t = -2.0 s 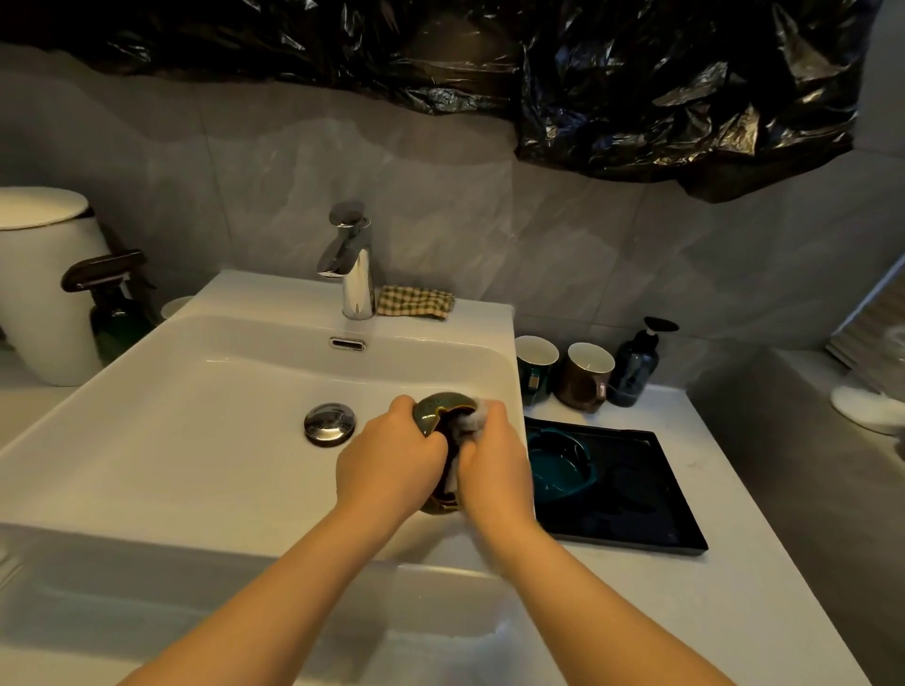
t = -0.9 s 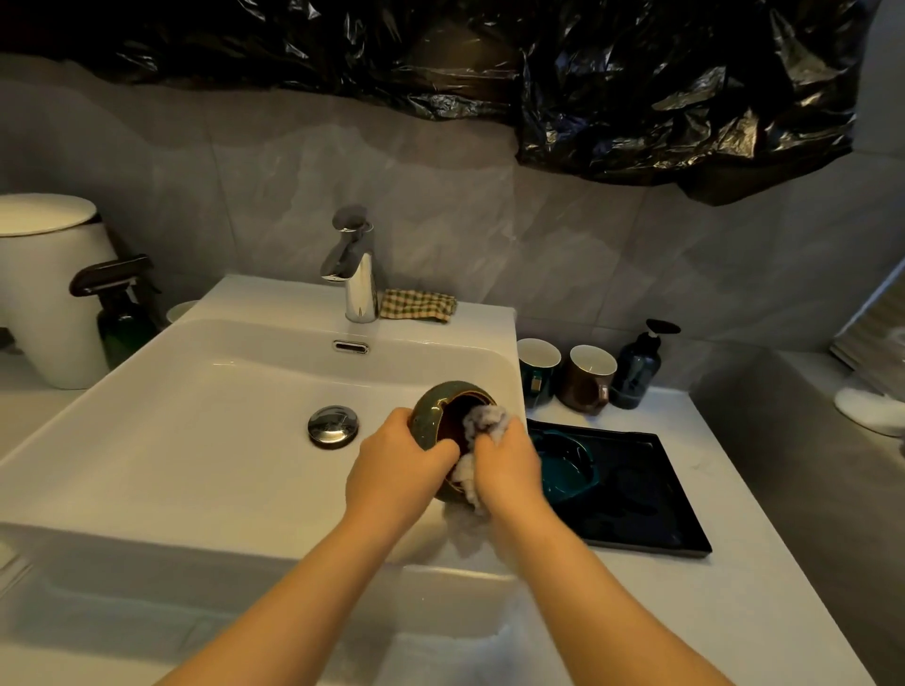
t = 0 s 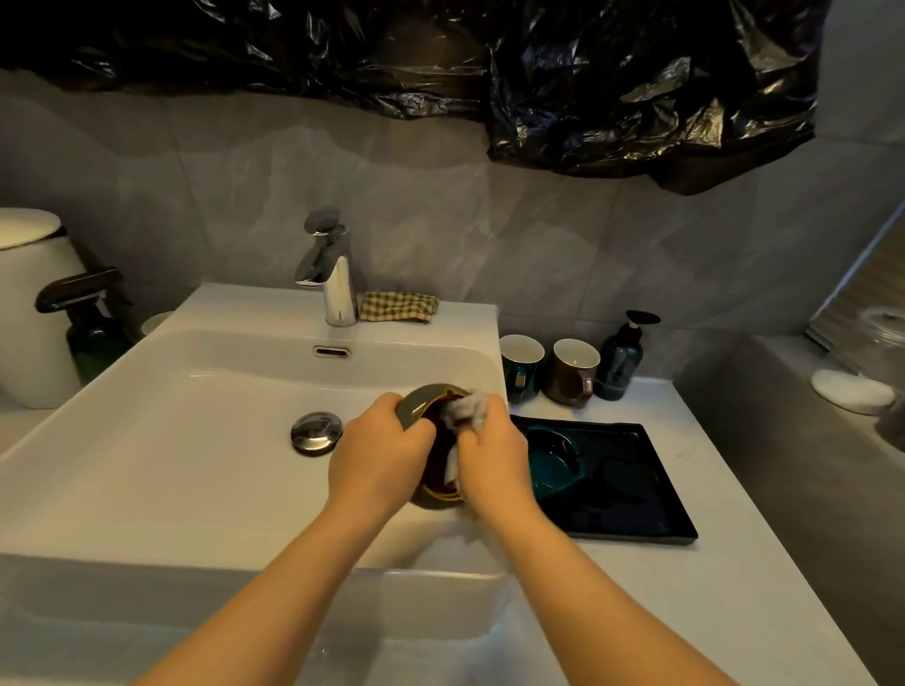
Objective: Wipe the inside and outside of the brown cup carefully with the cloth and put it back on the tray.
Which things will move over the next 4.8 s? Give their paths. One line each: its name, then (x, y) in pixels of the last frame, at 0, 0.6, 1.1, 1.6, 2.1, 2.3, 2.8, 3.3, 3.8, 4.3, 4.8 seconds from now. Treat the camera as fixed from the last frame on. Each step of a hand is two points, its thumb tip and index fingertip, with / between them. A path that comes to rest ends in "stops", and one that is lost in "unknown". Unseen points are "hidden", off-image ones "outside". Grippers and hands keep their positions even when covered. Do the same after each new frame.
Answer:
brown ceramic cup: (437, 441) (436, 425) (438, 441) (426, 471) (397, 428) (403, 435) (410, 461) (398, 466) (388, 470) (408, 478) (413, 469)
grey dotted cloth: (462, 424) (459, 446) (460, 447) (448, 447) (474, 460) (464, 450) (410, 457) (408, 475) (416, 460) (454, 431) (485, 408)
left hand: (429, 422)/(423, 426) (423, 422)/(396, 385) (423, 432)/(427, 400) (415, 446)/(419, 404) (370, 419)/(357, 382) (375, 425)/(367, 391) (384, 413)/(396, 411) (383, 420)/(398, 421) (380, 421)/(402, 430) (407, 396)/(409, 446) (382, 413)/(426, 440)
right hand: (469, 420)/(455, 410) (453, 441)/(437, 438) (468, 446)/(457, 439) (453, 436)/(465, 431) (494, 421)/(479, 424) (466, 410)/(456, 401) (389, 468)/(403, 496) (372, 517)/(394, 496) (364, 531)/(399, 503) (400, 424)/(393, 453) (518, 374)/(496, 376)

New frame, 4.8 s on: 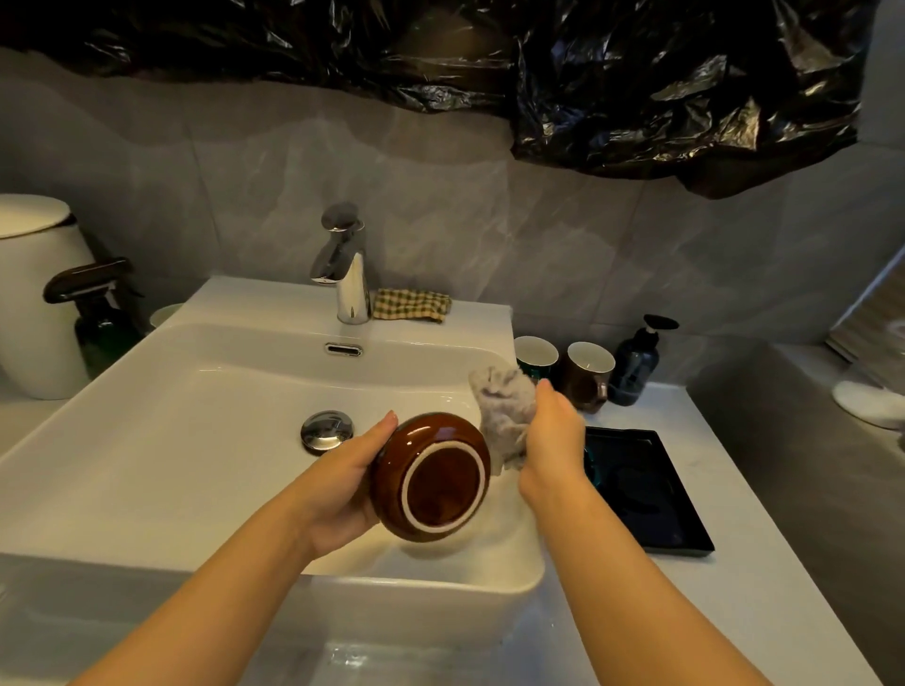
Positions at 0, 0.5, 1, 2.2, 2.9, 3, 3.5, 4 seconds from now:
brown ceramic cup: (431, 477) (407, 463) (405, 452) (425, 488) (436, 471) (441, 447) (442, 448) (439, 461)
grey dotted cloth: (503, 413) (445, 448) (496, 431) (489, 503) (500, 499) (499, 493) (506, 493) (504, 498)
left hand: (401, 418)/(445, 446) (401, 384)/(434, 415) (404, 379)/(424, 426) (431, 414)/(443, 457) (446, 374)/(453, 415) (420, 371)/(445, 397) (421, 370)/(442, 392) (430, 366)/(457, 406)
right hand: (538, 379)/(516, 381) (428, 387)/(445, 385) (481, 347)/(505, 370) (443, 393)/(457, 416) (452, 392)/(439, 415) (465, 390)/(463, 412) (468, 380)/(460, 404) (461, 381)/(451, 409)

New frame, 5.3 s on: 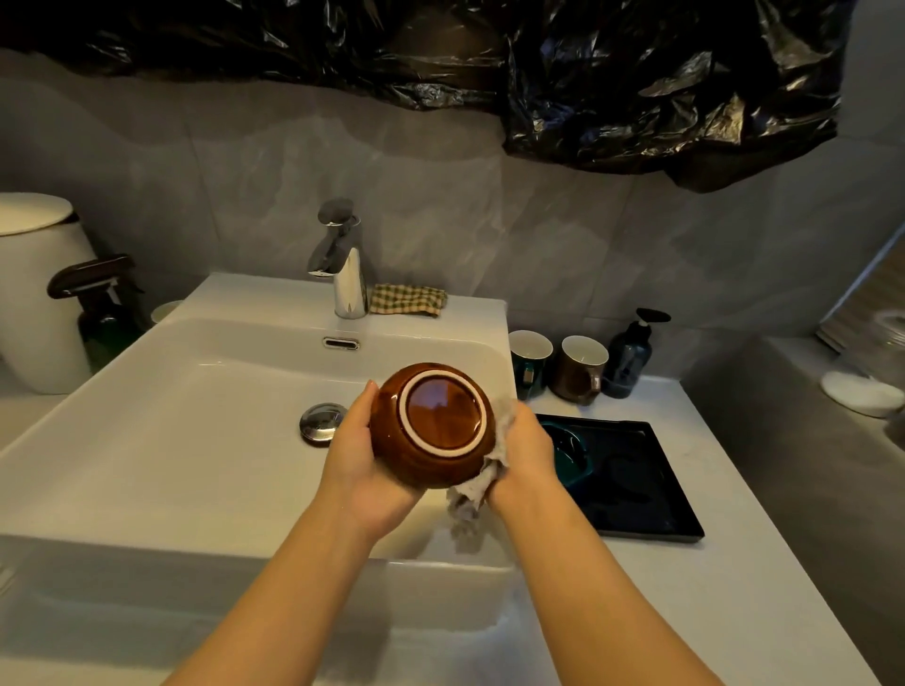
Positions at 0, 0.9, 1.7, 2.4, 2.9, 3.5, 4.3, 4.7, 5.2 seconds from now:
brown ceramic cup: (433, 424) (397, 408) (410, 464) (421, 413) (378, 398) (385, 455) (606, 468) (678, 496) (653, 479)
grey dotted cloth: (481, 478) (410, 476) (430, 432) (449, 460) (390, 423) (428, 489) (684, 569) (757, 583) (743, 532)
left hand: (384, 382)/(439, 383) (375, 342)/(419, 360) (427, 374)/(458, 407) (398, 337)/(441, 362) (374, 378)/(433, 390) (362, 391)/(423, 417) (674, 540)/(611, 516) (665, 473)/(651, 457) (630, 468)/(618, 462)
right hand: (486, 408)/(471, 410) (406, 430)/(415, 373) (419, 406)/(411, 367) (457, 392)/(407, 420) (386, 459)/(380, 398) (453, 515)/(422, 494) (642, 482)/(626, 500) (717, 488)/(709, 507) (700, 484)/(689, 446)

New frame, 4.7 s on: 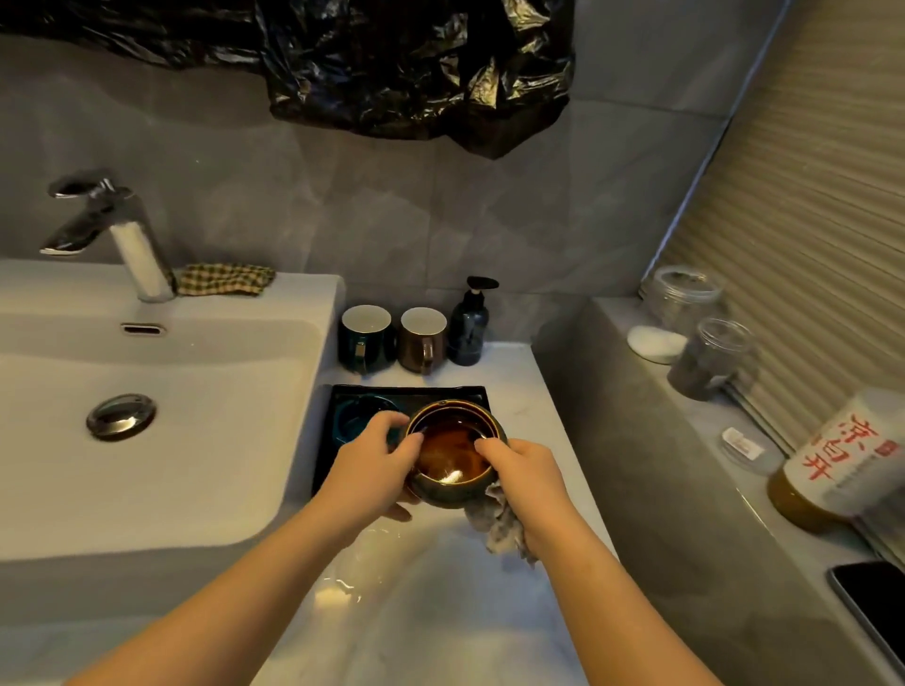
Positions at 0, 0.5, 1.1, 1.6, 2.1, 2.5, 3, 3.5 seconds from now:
brown ceramic cup: (452, 451) (455, 438) (452, 438) (454, 433) stops
grey dotted cloth: (499, 522) (513, 478) (479, 458) (474, 467) (468, 476) (436, 500) (441, 544) (433, 587)
left hand: (423, 431)/(419, 417) (427, 430)/(420, 426) (413, 440)/(415, 412) (386, 452)/(400, 409) (427, 453)/(430, 425) (444, 499)/(435, 478) (401, 485)/(385, 508) (400, 603)/(410, 570)
right hand: (474, 440)/(470, 458) (476, 438)/(479, 404) (459, 457)/(463, 439) (456, 448)/(453, 438) (460, 431)/(470, 434) (444, 505)/(438, 480) (463, 486)/(462, 495) (449, 563)/(431, 543)

